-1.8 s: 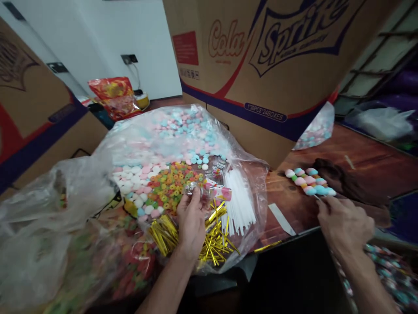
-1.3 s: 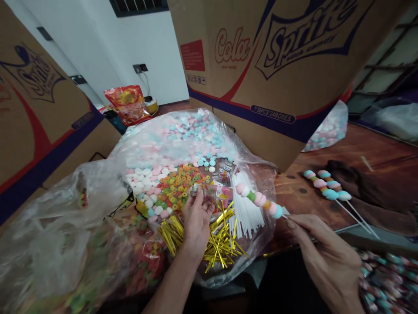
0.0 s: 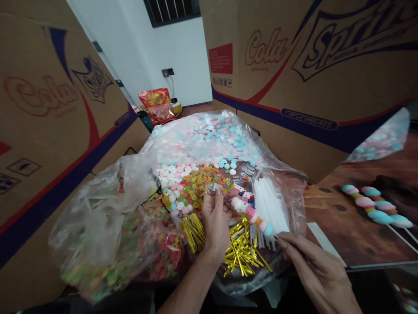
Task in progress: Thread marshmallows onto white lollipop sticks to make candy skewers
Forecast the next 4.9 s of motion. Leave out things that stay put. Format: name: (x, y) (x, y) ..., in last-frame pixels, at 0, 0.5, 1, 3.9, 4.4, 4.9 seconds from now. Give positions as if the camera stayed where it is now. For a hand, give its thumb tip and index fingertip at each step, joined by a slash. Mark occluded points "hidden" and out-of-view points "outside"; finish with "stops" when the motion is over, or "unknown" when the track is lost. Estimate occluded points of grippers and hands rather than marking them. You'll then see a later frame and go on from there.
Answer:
marshmallow skewer with pink top: (251, 215) (245, 204) (238, 193) (191, 231) (209, 230) (216, 228)
clear printed candy wrapper: (231, 201) (229, 208) (238, 194) (205, 222) (219, 222) (225, 219)
gold twist tie: hidden hidden hidden (200, 249) (215, 250) (219, 247)
left hand: (222, 188)/(222, 188) (222, 192)/(226, 194) (243, 193)/(244, 198) (201, 242)/(202, 245) (210, 242)/(211, 249) (216, 243)/(220, 246)

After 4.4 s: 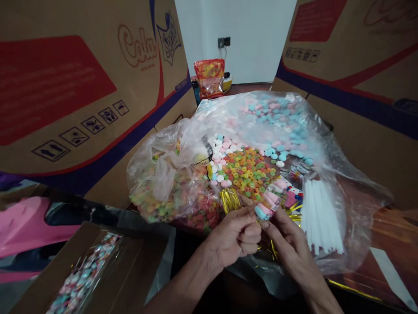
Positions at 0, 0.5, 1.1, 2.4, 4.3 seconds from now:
marshmallow skewer with pink top: (270, 201) (278, 201) (289, 201) hidden hidden
clear printed candy wrapper: (270, 200) (280, 199) (290, 197) hidden hidden
clear printed candy wrapper: hidden hidden hidden (295, 174) (284, 208)
gold twist tie: (261, 222) (266, 221) (282, 222) hidden hidden
left hand: (263, 212)/(256, 220) (268, 216)/(265, 221) (285, 218)/(284, 222) (290, 168)/(289, 169) (278, 198)/(274, 202)
right hand: (260, 219)/(255, 208) (268, 218)/(269, 225) (288, 228)/(284, 230) outside (318, 216)/(309, 227)

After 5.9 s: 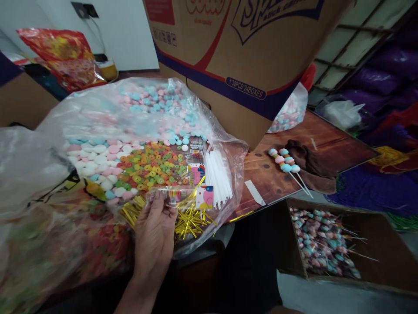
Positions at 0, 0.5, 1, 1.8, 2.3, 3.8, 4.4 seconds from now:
marshmallow skewer with blue ends and pink middle: (280, 160) (280, 160) (280, 160) (231, 184) (216, 199) (172, 189) (139, 202)
clear printed candy wrapper: (185, 194) (190, 195) (184, 190) (174, 184) (175, 190) (169, 192) (137, 203)

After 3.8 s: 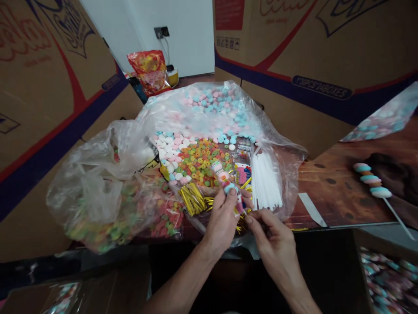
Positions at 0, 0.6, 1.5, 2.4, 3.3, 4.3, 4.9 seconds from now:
marshmallow skewer with blue ends and pink middle: (225, 180) (202, 184) (224, 174) (239, 182) (235, 178) (311, 206) hidden
clear printed candy wrapper: (226, 181) (202, 184) (224, 172) (239, 180) (236, 176) (313, 204) hidden
gold twist tie: hidden hidden (241, 211) (231, 207) (230, 197) (298, 229) hidden
left hand: (242, 186)/(243, 190) (213, 207)/(220, 204) (223, 190)/(220, 197) (228, 197)/(225, 208) (232, 197)/(229, 199) (305, 227)/(302, 233) (241, 151)/(240, 150)
right hand: (249, 216)/(248, 224) (220, 209)/(219, 233) (249, 210)/(244, 212) (234, 206)/(234, 206) (241, 205)/(231, 200) (297, 240)/(287, 238) (341, 227)/(334, 220)

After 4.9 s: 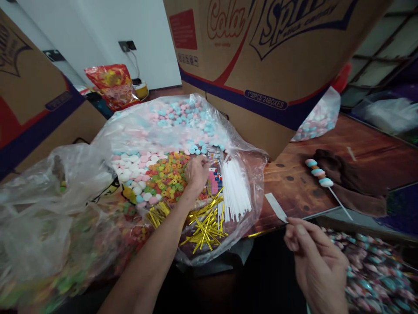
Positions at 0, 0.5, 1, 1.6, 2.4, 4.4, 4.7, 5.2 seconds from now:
marshmallow skewer with blue and white candies: (319, 173) (319, 173) (319, 173) (319, 173) (319, 174) (228, 214) (224, 217) (213, 215)
clear printed candy wrapper: (214, 173) (214, 193) (202, 202) (201, 205) (203, 195) (194, 199) (194, 200) (191, 200)
left hand: (211, 163)/(210, 162) (211, 194)/(209, 189) (198, 197)/(198, 200) (192, 193)/(189, 196) (191, 188)/(191, 191) (176, 188)/(179, 193) (181, 189)/(185, 192) (193, 189)/(197, 193)
right hand: (295, 227)/(291, 221) (220, 197)/(220, 199) (220, 203)/(225, 219) (226, 201)/(237, 220) (326, 188)/(326, 189) (251, 228)/(247, 228) (249, 231)/(245, 232) (237, 231)/(231, 232)

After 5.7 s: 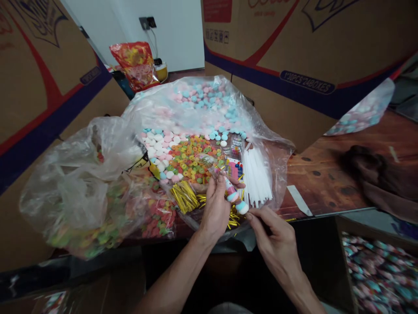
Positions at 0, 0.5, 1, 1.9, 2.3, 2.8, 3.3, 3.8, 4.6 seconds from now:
marshmallow skewer with blue and white candies: (232, 194) (232, 194) (227, 193) (222, 191) (223, 194) (220, 192) (218, 185) (221, 190) (218, 181)
clear printed candy wrapper: (217, 174) (216, 177) (212, 174) (212, 178) (206, 177) (207, 178) (214, 177) (210, 177) (215, 174)
left hand: (225, 172)/(229, 177) (222, 170)/(229, 180) (219, 170)/(225, 179) (224, 167)/(224, 170) (217, 165)/(218, 177) (221, 169)/(222, 180) (232, 178)/(233, 187) (219, 166)/(220, 173) (236, 181)/(234, 188)
right hand: (250, 214)/(244, 217) (251, 210)/(248, 215) (243, 209)/(238, 215) (239, 207)/(237, 216) (245, 210)/(242, 214) (238, 209)/(235, 214) (229, 202)/(232, 214) (239, 205)/(239, 212) (234, 199)/(229, 204)

